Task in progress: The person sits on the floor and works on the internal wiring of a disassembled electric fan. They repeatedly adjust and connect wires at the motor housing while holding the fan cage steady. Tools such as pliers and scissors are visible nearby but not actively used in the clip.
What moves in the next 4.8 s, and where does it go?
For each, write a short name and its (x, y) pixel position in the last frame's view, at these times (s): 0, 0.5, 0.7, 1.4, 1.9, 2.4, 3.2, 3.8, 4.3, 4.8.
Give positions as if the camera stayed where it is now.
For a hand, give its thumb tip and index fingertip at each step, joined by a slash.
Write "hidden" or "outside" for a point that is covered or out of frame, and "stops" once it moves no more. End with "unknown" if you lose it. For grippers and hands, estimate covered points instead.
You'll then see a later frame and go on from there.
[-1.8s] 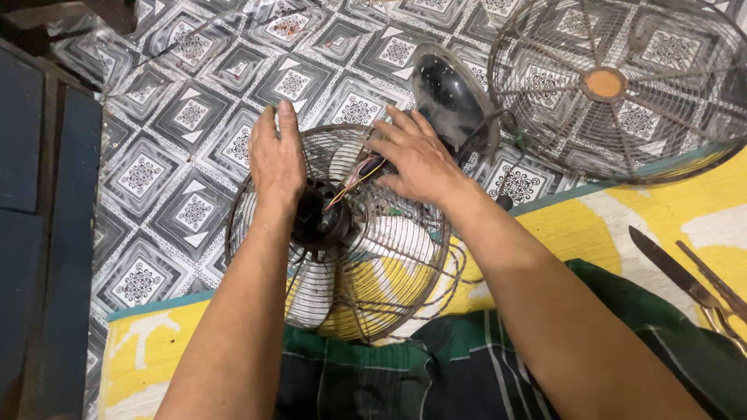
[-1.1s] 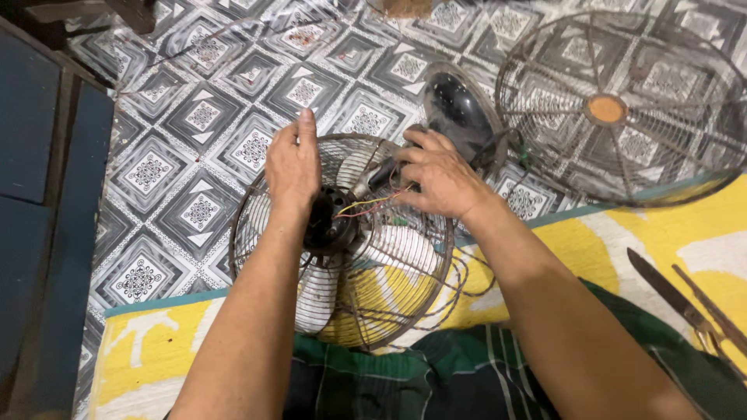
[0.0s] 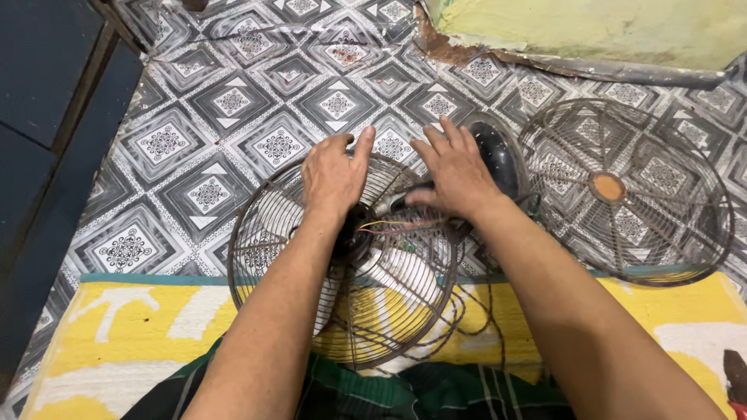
fan head with wire cage, motor and blades: (343, 254) (340, 257) (342, 256) (334, 258) (335, 258) (335, 255) (344, 259) (364, 258) stops
black fan stand with oval base: (488, 161) (481, 166) (485, 163) (483, 167) (485, 164) (477, 153) (473, 152) (482, 158) (480, 156) (489, 158)
left hand: (369, 130)/(346, 139) (368, 130)/(345, 139) (367, 130)/(346, 140) (367, 132)/(347, 142) (372, 136)/(349, 147) (377, 137)/(350, 147) (383, 153)/(352, 153) (383, 161)/(362, 157) stops
right hand: (409, 195)/(415, 141) (427, 221)/(431, 140) (439, 210)/(436, 150) (450, 184)/(437, 172) (445, 177)/(438, 165) (458, 194)/(429, 178) (467, 169)/(471, 128) (450, 191)/(455, 136) (458, 176)/(447, 150) (437, 173)/(434, 173)

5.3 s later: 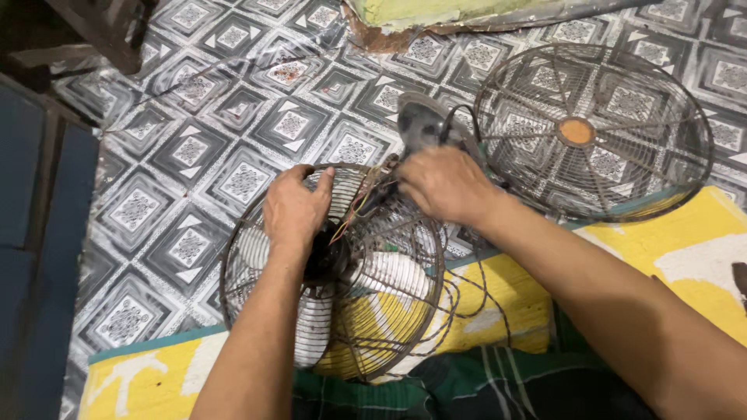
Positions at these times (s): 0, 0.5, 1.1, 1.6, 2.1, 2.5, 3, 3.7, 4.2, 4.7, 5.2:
fan head with wire cage, motor and blades: (333, 268) (340, 270) (341, 272) (347, 275) (343, 279) (347, 279) (343, 278) (345, 276) (335, 262) (309, 271) (308, 271)
black fan stand with oval base: (434, 140) (442, 144) (445, 146) (452, 148) (449, 144) (455, 149) (453, 150) (455, 149) (440, 132) (432, 126) (437, 122)
left hand: (332, 172)/(312, 172) (337, 176)/(318, 173) (341, 180)/(321, 175) (348, 197)/(349, 190) (364, 204)/(357, 211) (374, 201)/(362, 208) (369, 196)/(355, 203) (368, 195)/(354, 200) (321, 167)/(275, 138) (318, 163)/(272, 129) (313, 163)/(271, 130)
right hand: (410, 188)/(408, 176) (396, 218)/(382, 207) (387, 217)/(382, 215) (395, 221)/(397, 217) (410, 217)/(392, 193) (415, 219)/(394, 195) (412, 219)/(393, 196) (408, 218)/(393, 195) (356, 173)/(358, 148) (358, 179)/(375, 168) (362, 179)/(371, 167)

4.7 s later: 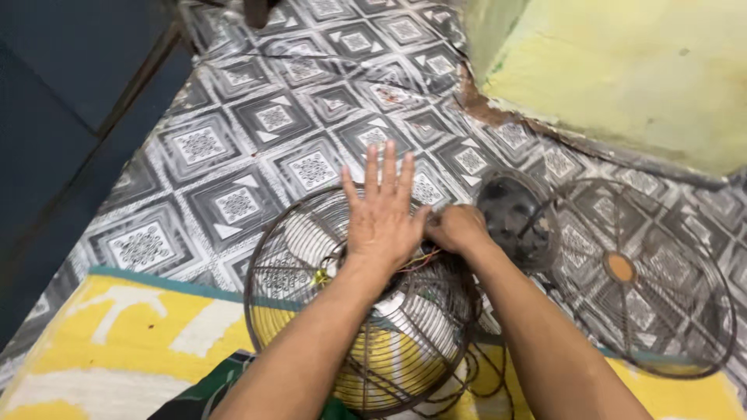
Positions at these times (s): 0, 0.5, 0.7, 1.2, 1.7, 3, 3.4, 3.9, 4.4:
black fan stand with oval base: (511, 222) (517, 221) (520, 221) (520, 220) (527, 218) (534, 238) (541, 237) (542, 233) (540, 226)
left hand: (427, 205)/(406, 152) (421, 202)/(402, 153) (422, 204)/(402, 153) (424, 206)/(401, 155) (422, 204)/(400, 154) (423, 213)/(395, 162) (422, 212)/(396, 167) stops
right hand: (422, 229)/(439, 227) (426, 231)/(434, 224) (429, 230)/(432, 215) (433, 219)/(443, 215) (436, 225)/(446, 221) (440, 234)/(448, 231) stops

